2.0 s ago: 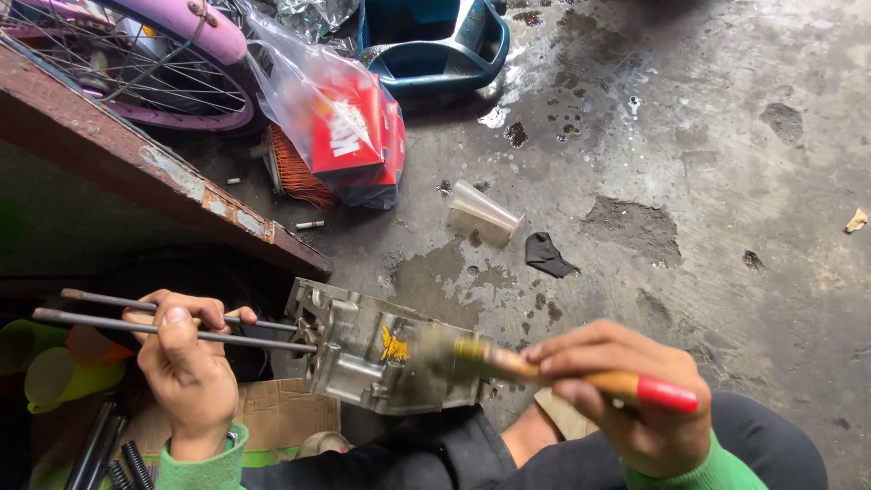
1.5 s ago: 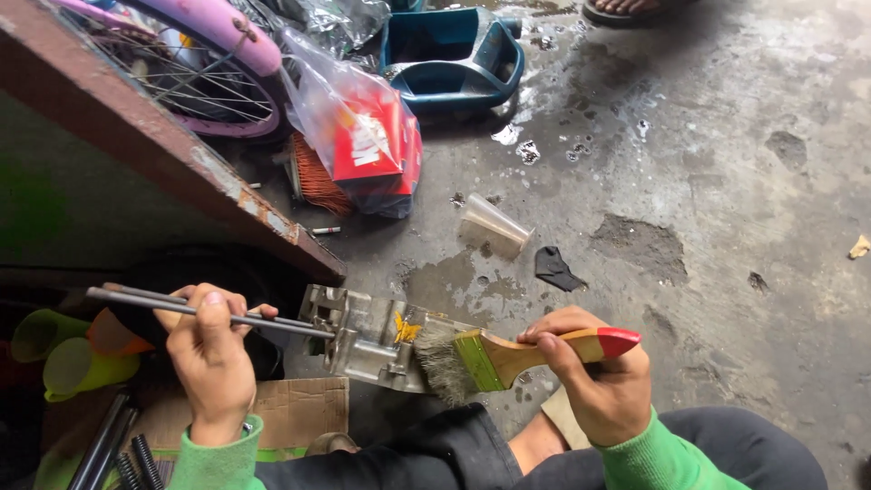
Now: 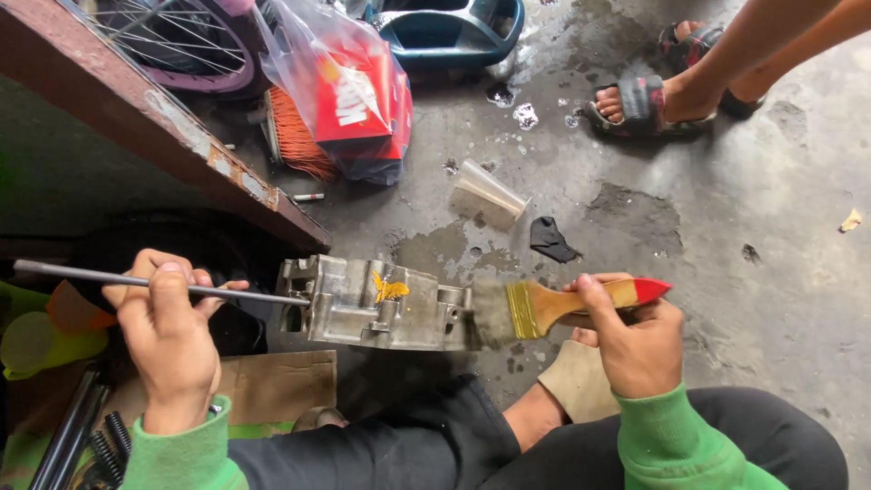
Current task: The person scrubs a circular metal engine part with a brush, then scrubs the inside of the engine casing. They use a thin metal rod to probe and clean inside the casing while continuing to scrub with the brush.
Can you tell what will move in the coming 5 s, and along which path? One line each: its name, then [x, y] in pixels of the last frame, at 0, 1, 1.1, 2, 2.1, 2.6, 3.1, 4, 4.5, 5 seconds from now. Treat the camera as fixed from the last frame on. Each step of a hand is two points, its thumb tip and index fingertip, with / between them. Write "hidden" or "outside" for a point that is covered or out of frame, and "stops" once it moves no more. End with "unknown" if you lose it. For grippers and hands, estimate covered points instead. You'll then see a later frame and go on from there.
metal engine casing with two long studs: [381, 305] [374, 298] [375, 298] [378, 317] [382, 319] [386, 325] [384, 342] [396, 349] [401, 344] [393, 347]
wooden paintbrush with red tip: [561, 302] [540, 301] [541, 289] [533, 334] [529, 356] [553, 344] [538, 355] [491, 343] [496, 317] [507, 361]
left hand: [171, 269]/[183, 284] [163, 262]/[166, 288] [163, 264]/[162, 289] [185, 268]/[200, 297] [181, 270]/[197, 295] [182, 273]/[199, 295] [183, 286]/[203, 301] [223, 312]/[240, 318] stops
right hand: [583, 280]/[573, 287] [551, 273]/[551, 279] [553, 262]/[554, 266] [552, 316]/[547, 327] [543, 347]/[535, 348] [576, 330]/[560, 333] [559, 356]/[551, 356] [502, 337]/[497, 337] [507, 339]/[513, 328] [506, 360]/[509, 356]

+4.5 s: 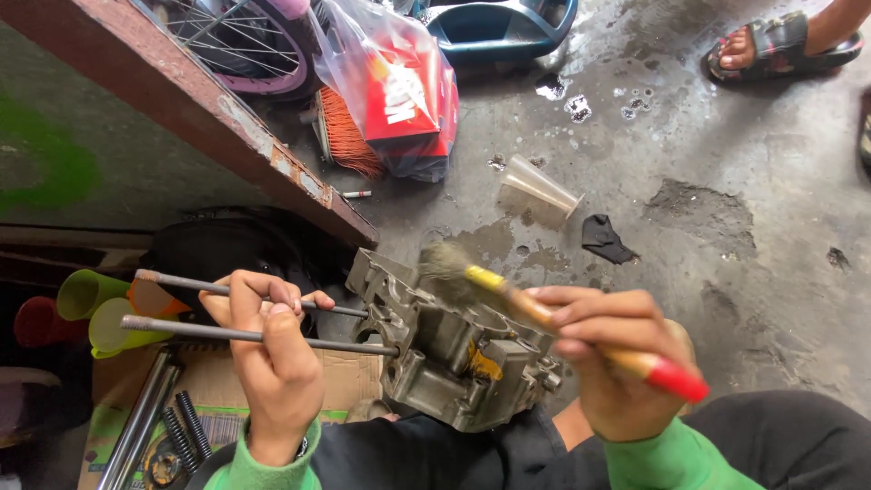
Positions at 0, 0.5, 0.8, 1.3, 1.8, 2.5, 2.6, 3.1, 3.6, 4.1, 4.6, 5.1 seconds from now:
metal engine casing with two long studs: [449, 343] [442, 345] [441, 349] [440, 350] [436, 360] [435, 366] [436, 367] [439, 380] [447, 357] [455, 361] [447, 363] [446, 364]
wooden paintbrush with red tip: [551, 320] [564, 367] [534, 382] [593, 328] [605, 303] [531, 273] [526, 288] [498, 273] [475, 230] [461, 259] [507, 242] [479, 269]
left hand: [281, 305]/[296, 313] [284, 308]/[298, 311] [292, 317]/[306, 319] [309, 313]/[316, 316] [340, 329]/[330, 326] [349, 336]/[337, 333] [350, 341]/[337, 335] [363, 360]/[352, 347] [371, 378]/[356, 366] [378, 377]/[358, 358] [352, 354]/[336, 344] [359, 351]/[339, 342]
right hand: [564, 344]/[570, 333] [563, 366]/[566, 362] [536, 403]/[540, 393] [628, 302]/[615, 302] [661, 310]/[627, 292] [574, 278]/[548, 263] [562, 299]/[538, 277] [516, 282]/[500, 257] [491, 205]/[479, 218] [464, 237]/[472, 249] [512, 208]/[521, 234] [487, 238]/[496, 243]

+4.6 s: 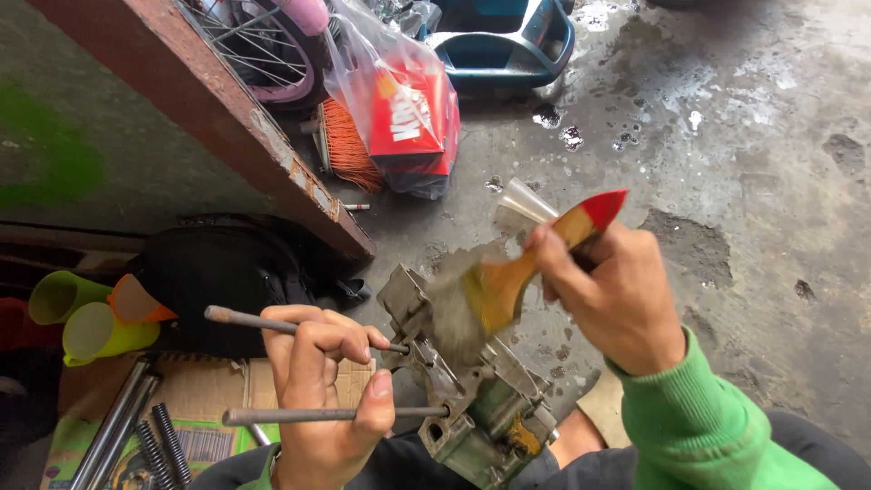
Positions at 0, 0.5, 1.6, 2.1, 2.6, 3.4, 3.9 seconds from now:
metal engine casing with two long studs: [470, 385] [469, 386] [423, 320] [447, 314] [443, 304] stops
wooden paintbrush with red tip: [524, 269] [496, 294] [566, 250] [592, 230] [512, 290] [501, 305] [560, 248]
left hand: [378, 374]/[360, 364] [385, 371]/[363, 362] [347, 316]/[361, 311] [369, 323]/[393, 317] [378, 319]/[404, 317] [374, 329]/[394, 326] [374, 330]/[409, 313]
right hand: [532, 238]/[536, 262] [507, 265]/[512, 269] [591, 221]/[580, 241] [619, 196]/[608, 216] [523, 268]/[527, 269] [511, 303]/[525, 321] [584, 232]/[578, 227]

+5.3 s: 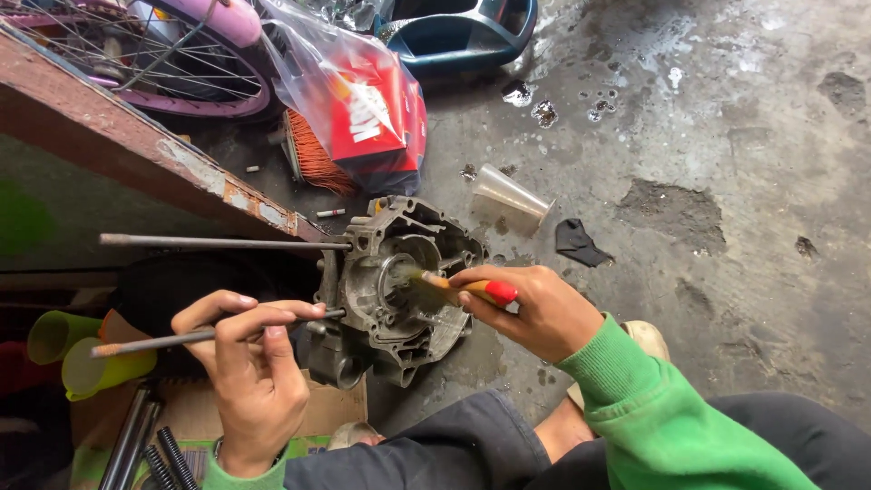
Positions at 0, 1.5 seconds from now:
wooden paintbrush with red tip: [449, 284] [441, 301]
left hand: [271, 316]/[281, 317] [287, 329]/[302, 329]
right hand: [462, 303]/[453, 286] [451, 319]/[441, 306]

